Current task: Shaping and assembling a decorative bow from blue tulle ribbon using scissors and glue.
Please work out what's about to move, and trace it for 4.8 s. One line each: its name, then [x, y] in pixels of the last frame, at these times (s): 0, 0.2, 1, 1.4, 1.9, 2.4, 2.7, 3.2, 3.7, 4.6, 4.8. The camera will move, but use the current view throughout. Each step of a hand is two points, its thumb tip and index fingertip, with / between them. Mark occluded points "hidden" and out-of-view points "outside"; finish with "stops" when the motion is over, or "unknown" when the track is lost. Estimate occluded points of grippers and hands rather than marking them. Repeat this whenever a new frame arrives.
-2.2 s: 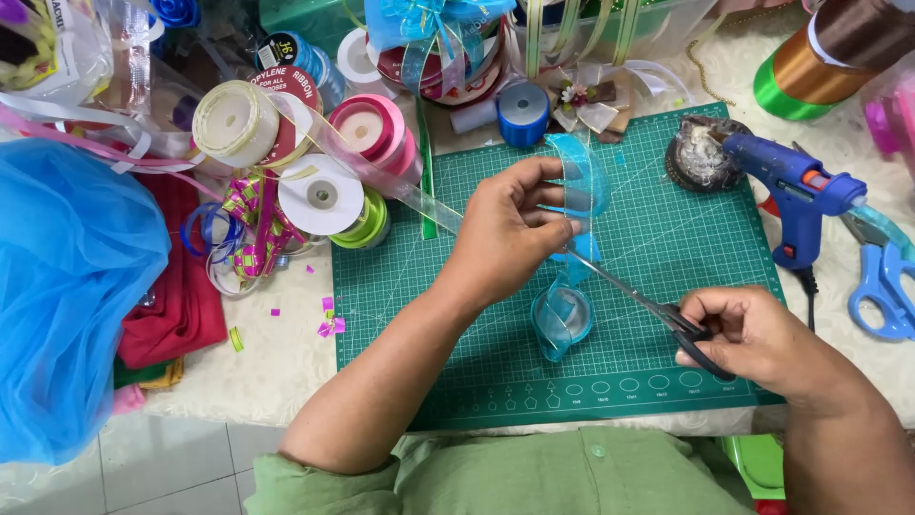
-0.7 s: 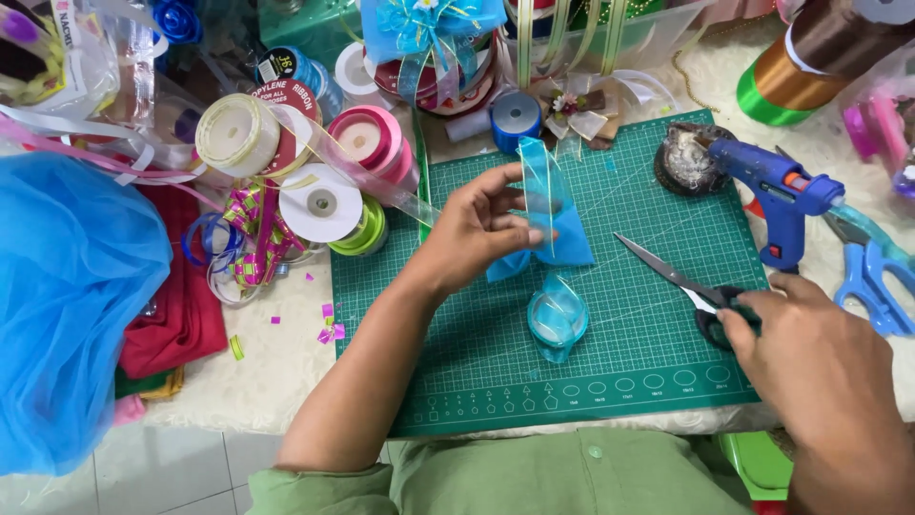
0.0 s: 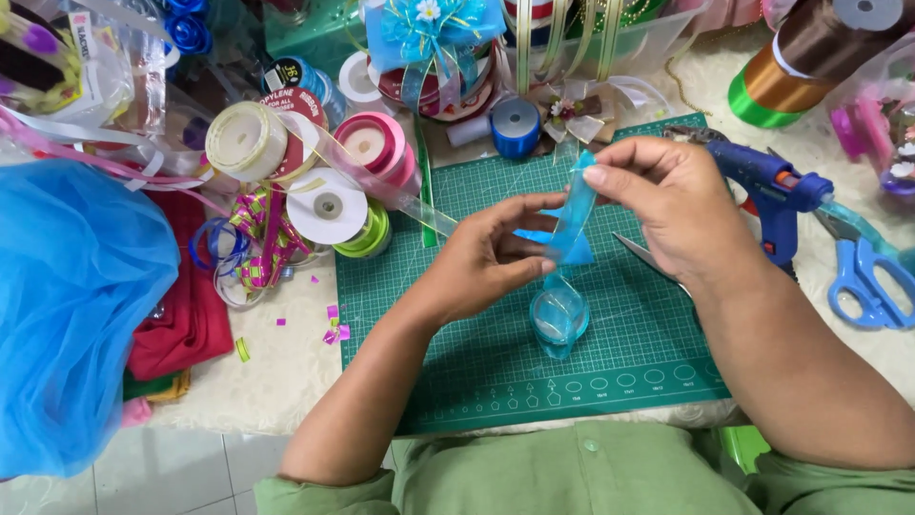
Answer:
roll of sheer turquoise ribbon: [559, 316] [559, 314] [321, 319] [288, 316] stops
short strip of sheer turquoise ribbon: [576, 207] [626, 202] [608, 205] [617, 212] [609, 216] [590, 204] [576, 198] [570, 175] [563, 147] stops
blue tulle bow: [555, 246] [555, 246] [555, 246] [555, 246] [540, 237] stops
thin gold wire: hidden hidden hidden hidden hidden hidden hidden hidden [523, 166] [541, 203] [536, 209]
left hand: [553, 265]/[566, 191] [552, 302]/[534, 237] [357, 321]/[290, 281] [342, 340]/[224, 296] [531, 266]/[518, 197] [511, 271]/[506, 209] [350, 264]/[342, 260] [422, 249]/[410, 242] [497, 174]/[510, 166] [537, 231]/[541, 232] [534, 241]/[535, 237]
right hand: [587, 173]/[591, 163] [640, 173]/[642, 167] [611, 164]/[614, 164] [612, 172]/[615, 165] [599, 175]/[602, 170] [590, 167]/[584, 147] [580, 165]/[571, 152] [524, 196]/[525, 200] [534, 173]/[540, 182] [540, 164]/[547, 152] [540, 168]/[540, 157]

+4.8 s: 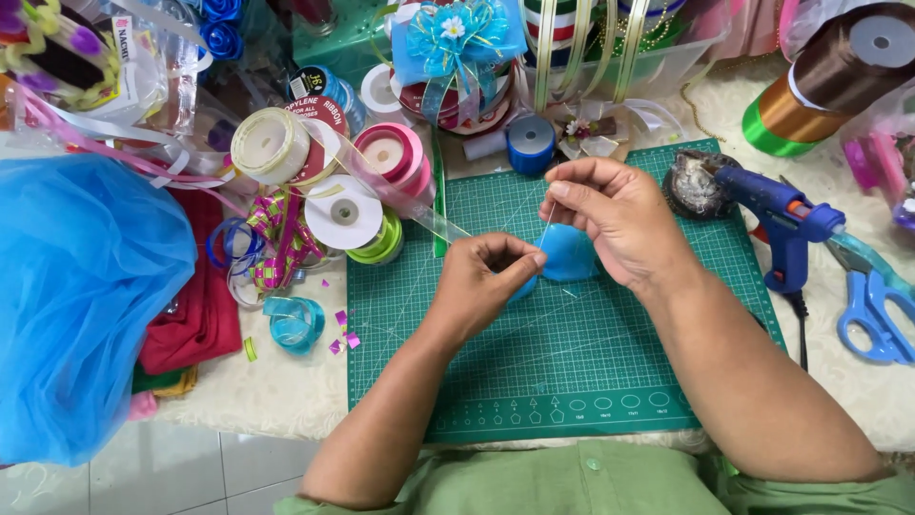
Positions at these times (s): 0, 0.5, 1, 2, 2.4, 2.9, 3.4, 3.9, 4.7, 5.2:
left hand: [543, 258]/[543, 254] [518, 219]/[526, 218] [531, 233]/[535, 226] [532, 234]/[533, 229] [531, 231]/[536, 232] [528, 235]/[533, 236] [520, 238]/[529, 236] [520, 238]/[529, 238] [533, 226]/[539, 221] [532, 231]/[536, 231]
right hand: [552, 187]/[552, 176] [541, 203]/[544, 194] [533, 214]/[536, 203] [533, 212]/[534, 202] [532, 217]/[533, 207] [538, 201]/[537, 200] [546, 198]/[552, 192] [569, 177]/[583, 168] [542, 210]/[556, 198] [539, 214]/[548, 203]

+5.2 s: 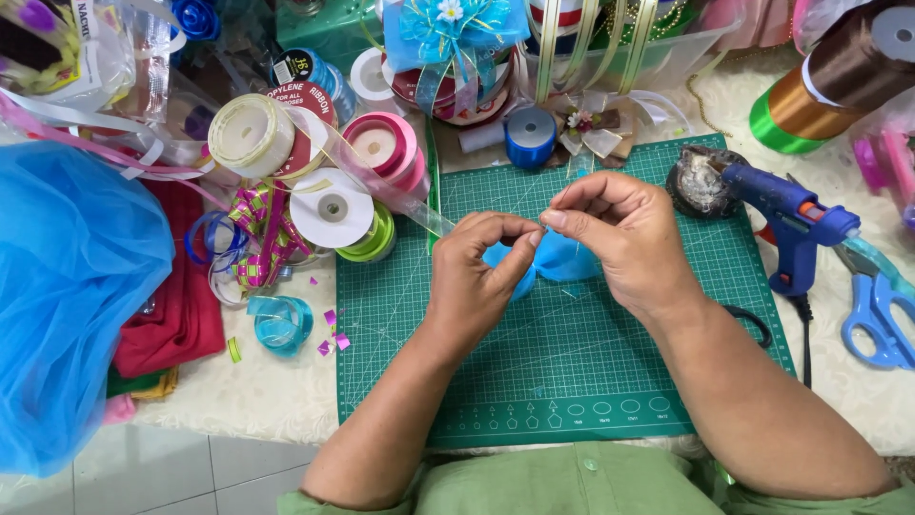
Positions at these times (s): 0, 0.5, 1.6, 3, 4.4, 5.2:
roll of sheer turquoise ribbon: [282, 325] [282, 325] [282, 325] [282, 325] [518, 331] [521, 332]
thin gold wire: [545, 226] [547, 225] [580, 226] hidden hidden hidden
left hand: [535, 233]/[540, 233] [532, 234]/[539, 236] [520, 309]/[524, 312] [246, 334]/[202, 322] [533, 360]/[498, 269] [536, 375]/[494, 282]
right hand: [543, 215]/[553, 203] [544, 208]/[556, 195] [570, 185]/[581, 171] [659, 228]/[654, 215] [572, 348]/[567, 314] [557, 309]/[547, 308]

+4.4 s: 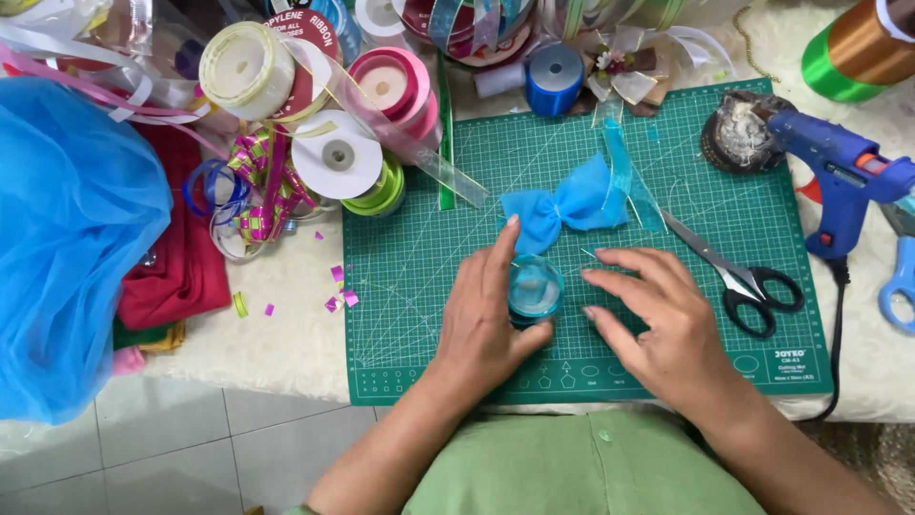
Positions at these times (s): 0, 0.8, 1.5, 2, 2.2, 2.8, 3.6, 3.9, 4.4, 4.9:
black-handled scissors: [732, 276] [732, 276] [732, 276] [732, 276] [732, 276] [732, 276] [734, 283] [743, 302] [722, 337] [681, 342]
left hand: [545, 320]/[513, 224] [550, 335]/[509, 238] [594, 349]/[593, 308] [553, 272]/[563, 259] [556, 250]/[562, 224] [579, 219]/[558, 208] [533, 220]/[514, 228] [560, 218]/[540, 237] [576, 224]/[548, 242] [587, 242]/[558, 246]
right hand: [588, 308]/[585, 273] [574, 268]/[564, 266] [615, 231]/[611, 231] [603, 241]/[599, 230] [585, 256]/[582, 245] [579, 270]/[575, 253] [763, 305]/[780, 280] [780, 344]/[796, 321] [733, 400]/[733, 371] [698, 392]/[706, 365]

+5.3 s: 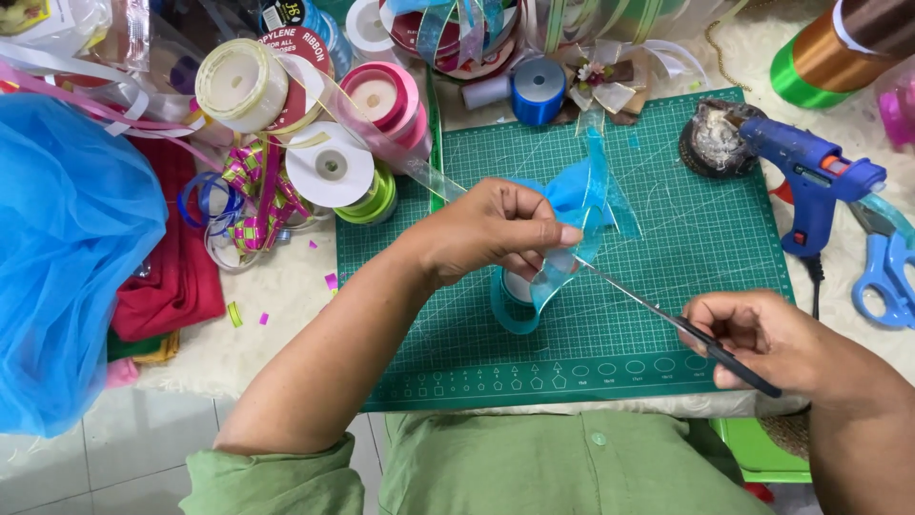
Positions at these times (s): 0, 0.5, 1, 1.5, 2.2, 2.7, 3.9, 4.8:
black-handled scissors: [683, 329] [668, 330] [668, 327] [701, 305] [766, 281] stops
left hand: [574, 238]/[554, 248] [587, 246]/[561, 253] [590, 247]/[561, 258] [556, 188]/[539, 204] [588, 165]/[572, 182] [584, 233]/[577, 159] [556, 166]/[547, 131] [562, 173]/[546, 114]
right hand: [706, 381]/[712, 357] [680, 377]/[708, 354] [679, 369]/[714, 350] [735, 339]/[751, 328] [579, 177]/[593, 187] [677, 99]/[681, 97] [587, 170]/[584, 182] [576, 159]/[580, 164]

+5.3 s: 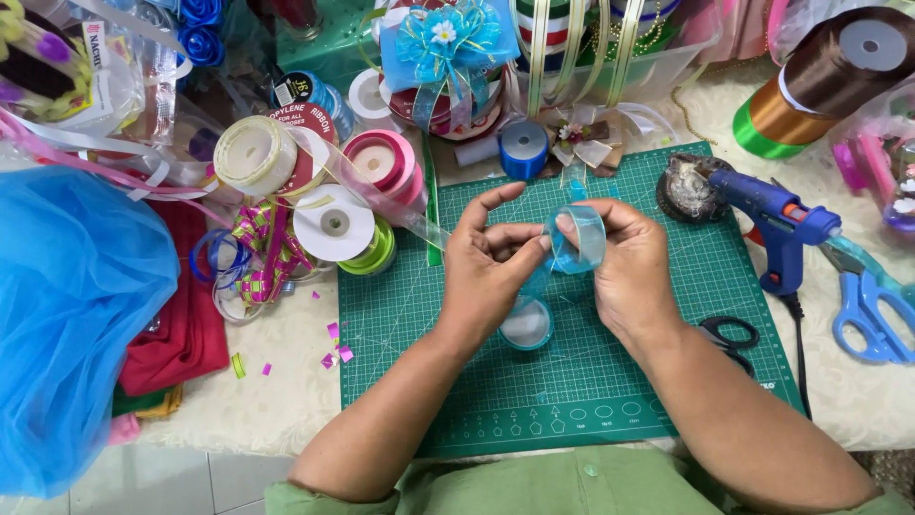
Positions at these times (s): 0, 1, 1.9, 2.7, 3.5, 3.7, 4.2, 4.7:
left hand: [547, 242]/[522, 184] [541, 235]/[520, 186] [548, 243]/[518, 189] [517, 226]/[490, 180] [538, 240]/[509, 183] [539, 240]/[508, 183] [537, 238]/[506, 182] [529, 237]/[499, 179]
right hand: [550, 217]/[561, 209] [550, 227]/[558, 213] [550, 226]/[559, 216] [539, 246]/[543, 246] [557, 223]/[561, 227] [559, 223]/[563, 227] [575, 219]/[576, 225] [544, 234]/[549, 223]

